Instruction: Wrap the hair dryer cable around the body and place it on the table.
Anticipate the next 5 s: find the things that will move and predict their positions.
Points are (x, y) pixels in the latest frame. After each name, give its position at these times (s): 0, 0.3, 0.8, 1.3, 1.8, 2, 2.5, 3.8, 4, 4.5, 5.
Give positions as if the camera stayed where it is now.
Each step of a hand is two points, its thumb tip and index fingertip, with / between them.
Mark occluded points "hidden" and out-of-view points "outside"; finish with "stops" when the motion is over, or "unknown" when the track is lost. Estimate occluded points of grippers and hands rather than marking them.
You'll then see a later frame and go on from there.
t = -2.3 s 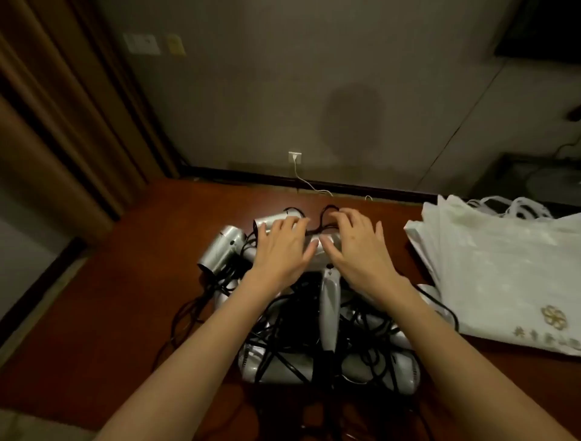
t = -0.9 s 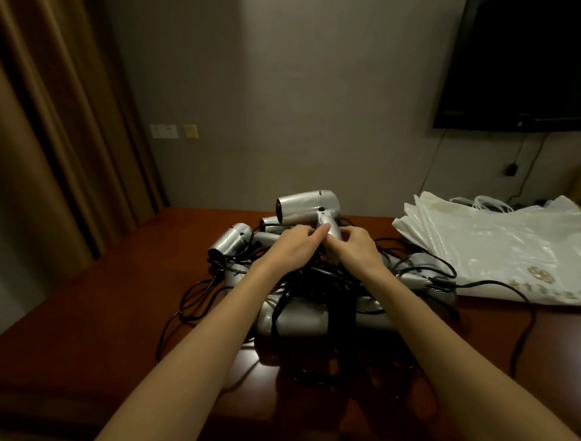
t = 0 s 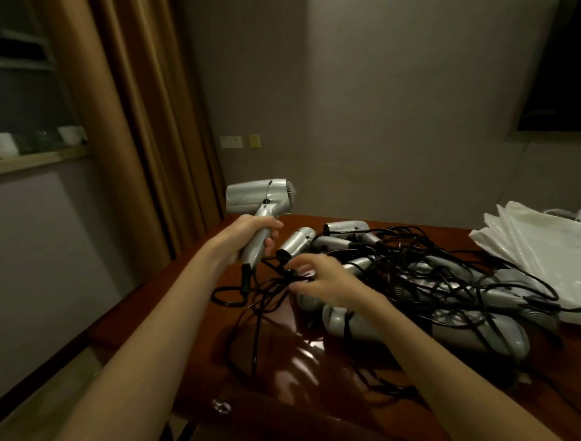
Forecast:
silver hair dryer with black cord: (267, 204) (234, 202) (260, 218) (217, 194) (171, 179) (194, 199) (195, 194) (187, 208) (252, 218) (318, 206) (247, 149)
left hand: (284, 228)/(281, 228) (252, 229)/(251, 228) (277, 257)/(265, 246) (239, 232)/(234, 226) (205, 216)/(205, 216) (232, 228)/(210, 223) (231, 214)/(226, 223) (229, 235)/(225, 222) (296, 248)/(284, 231) (352, 221)/(340, 225) (281, 164)/(279, 172)
right hand: (290, 285)/(284, 268) (232, 311)/(248, 314) (270, 257)/(281, 249) (277, 257)/(278, 255) (258, 235)/(254, 243) (257, 211)/(256, 223) (230, 250)/(228, 256) (316, 247)/(318, 273) (318, 208)/(324, 231) (336, 224)/(341, 225) (360, 265)/(365, 268)

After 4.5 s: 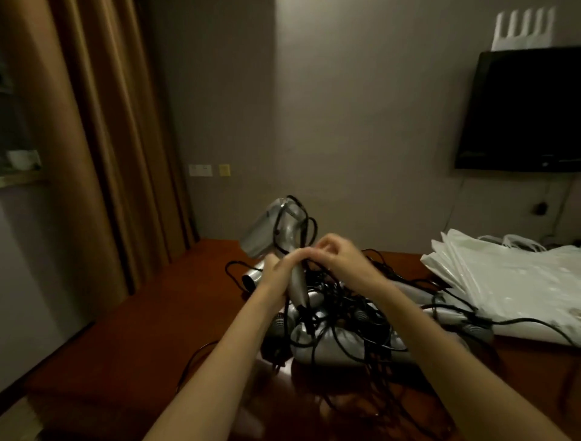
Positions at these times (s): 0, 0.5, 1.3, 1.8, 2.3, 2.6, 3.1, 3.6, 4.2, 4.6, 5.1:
silver hair dryer with black cord: (285, 235) (219, 183) (306, 220) (233, 219) (187, 221) (238, 230) (287, 229) (259, 234) (190, 221) (221, 219) (277, 205)
left hand: (317, 249)/(306, 253) (251, 196)/(249, 204) (338, 249)/(335, 241) (263, 235)/(272, 235) (217, 247)/(221, 249) (268, 256)/(270, 251) (314, 244)/(319, 243) (287, 252)/(282, 253) (219, 228)/(229, 224) (247, 238)/(262, 232) (308, 217)/(311, 221)
right hand: (302, 252)/(307, 252) (326, 290)/(331, 293) (313, 189)/(331, 221) (282, 290)/(285, 272) (274, 244)/(293, 262) (285, 206)/(295, 227) (308, 217)/(307, 217) (298, 261)/(292, 254) (305, 264)/(303, 268) (284, 189)/(280, 199) (334, 158)/(324, 160)

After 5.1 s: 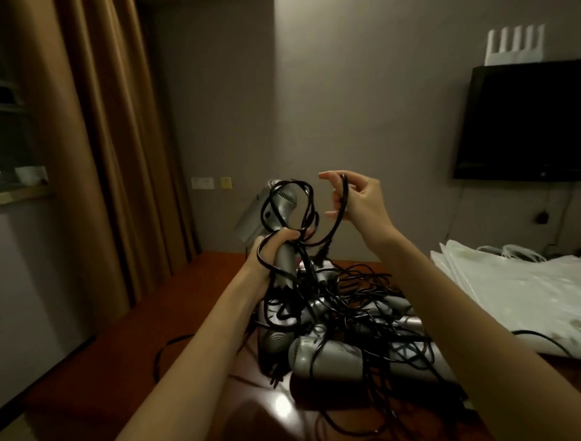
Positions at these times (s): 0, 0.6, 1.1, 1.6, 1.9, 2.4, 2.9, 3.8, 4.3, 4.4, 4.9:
silver hair dryer with black cord: (274, 219) (343, 214) (346, 228) (343, 217) (366, 203) (320, 214) (323, 208) (329, 218) (350, 240) (353, 242) (340, 245)
left hand: (304, 232)/(307, 235) (386, 226)/(364, 236) (375, 252)/(365, 251) (351, 228)/(355, 232) (329, 216)/(330, 223) (313, 208)/(311, 219) (310, 204)/(324, 215) (325, 208)/(319, 225) (347, 228)/(347, 247) (352, 237)/(344, 244) (337, 243)/(330, 249)
right hand: (328, 174)/(318, 176) (440, 213)/(450, 227) (402, 226)/(393, 188) (365, 257)/(363, 250) (393, 241)/(389, 238) (416, 235)/(408, 242) (400, 219)/(392, 268) (386, 235)/(373, 216) (402, 265)/(421, 271) (400, 256)/(415, 262) (408, 248)/(395, 266)

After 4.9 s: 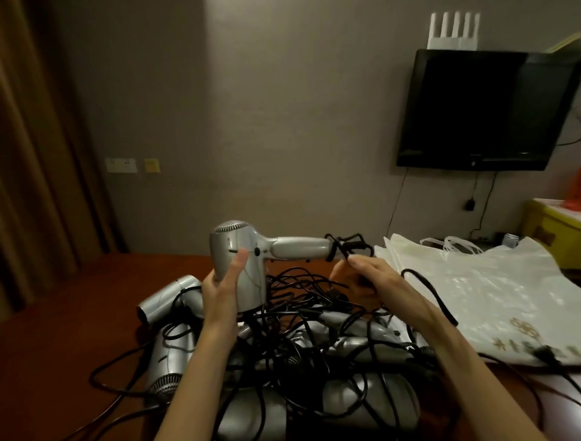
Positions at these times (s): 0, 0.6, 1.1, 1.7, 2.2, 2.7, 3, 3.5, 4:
silver hair dryer with black cord: (260, 252) (275, 272) (255, 268) (249, 260) (252, 271) (260, 285) (253, 275) (240, 264) (216, 258)
left hand: (252, 251)/(248, 256) (267, 268)/(271, 272) (246, 271)/(243, 265) (237, 265)/(239, 259) (236, 278)/(258, 270) (248, 302)/(251, 274) (245, 281)/(245, 269) (231, 269)/(229, 266) (205, 262)/(203, 261)
right hand: (346, 254)/(330, 279) (341, 275)/(346, 292) (338, 260)/(332, 279) (289, 285)/(274, 293) (318, 303)/(326, 293) (312, 261)/(332, 269) (330, 257)/(316, 247) (343, 265)/(339, 278) (337, 309)/(337, 317)

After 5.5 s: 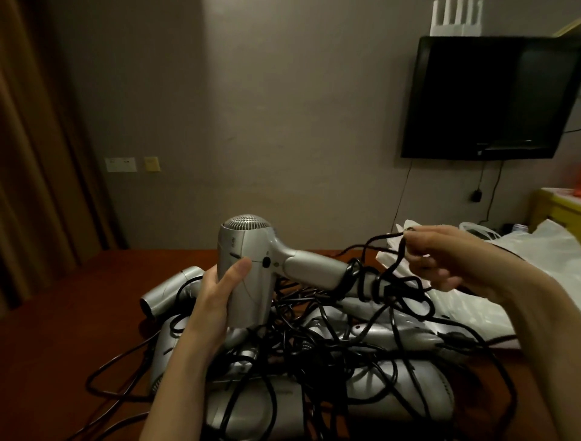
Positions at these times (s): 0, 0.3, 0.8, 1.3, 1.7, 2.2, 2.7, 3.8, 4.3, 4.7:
silver hair dryer with black cord: (269, 262) (270, 265) (272, 259) (245, 246) (249, 245) (274, 269) (256, 257) (273, 274) (240, 250) (229, 243)
left hand: (258, 269)/(263, 258) (258, 274)/(260, 257) (271, 265)/(259, 251) (233, 251)/(232, 245) (241, 249)/(239, 246) (264, 279)/(261, 261) (250, 262)/(234, 248) (268, 284)/(258, 262) (234, 257)/(221, 244) (222, 248)/(211, 244)
right hand: (392, 238)/(413, 257) (334, 247)/(354, 266) (336, 232)/(338, 266) (346, 284)/(329, 300) (299, 277)/(295, 309) (335, 260)/(354, 272) (347, 271)/(326, 263) (325, 241)/(339, 262) (319, 262)/(300, 264) (299, 271)/(291, 293)

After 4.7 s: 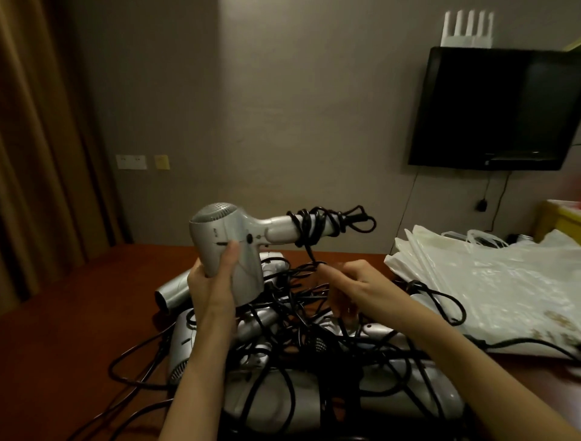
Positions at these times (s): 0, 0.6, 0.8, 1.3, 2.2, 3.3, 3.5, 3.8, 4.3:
silver hair dryer with black cord: (251, 238) (259, 241) (264, 251) (273, 256) (264, 246) (275, 260) (267, 254) (264, 251) (258, 244)
left hand: (245, 242)/(232, 238) (250, 242)/(246, 236) (248, 255)/(257, 245) (265, 262)/(253, 245) (252, 250)/(253, 242) (274, 262)/(259, 249) (265, 256)/(253, 250) (261, 253)/(250, 249) (248, 243)/(246, 246)
right hand: (317, 268)/(309, 289) (301, 279)/(294, 306) (323, 265)/(345, 283) (340, 248)/(323, 268) (307, 275)/(322, 314) (318, 257)/(306, 244) (317, 271)/(310, 242) (312, 284)/(302, 252) (299, 280)/(288, 299)

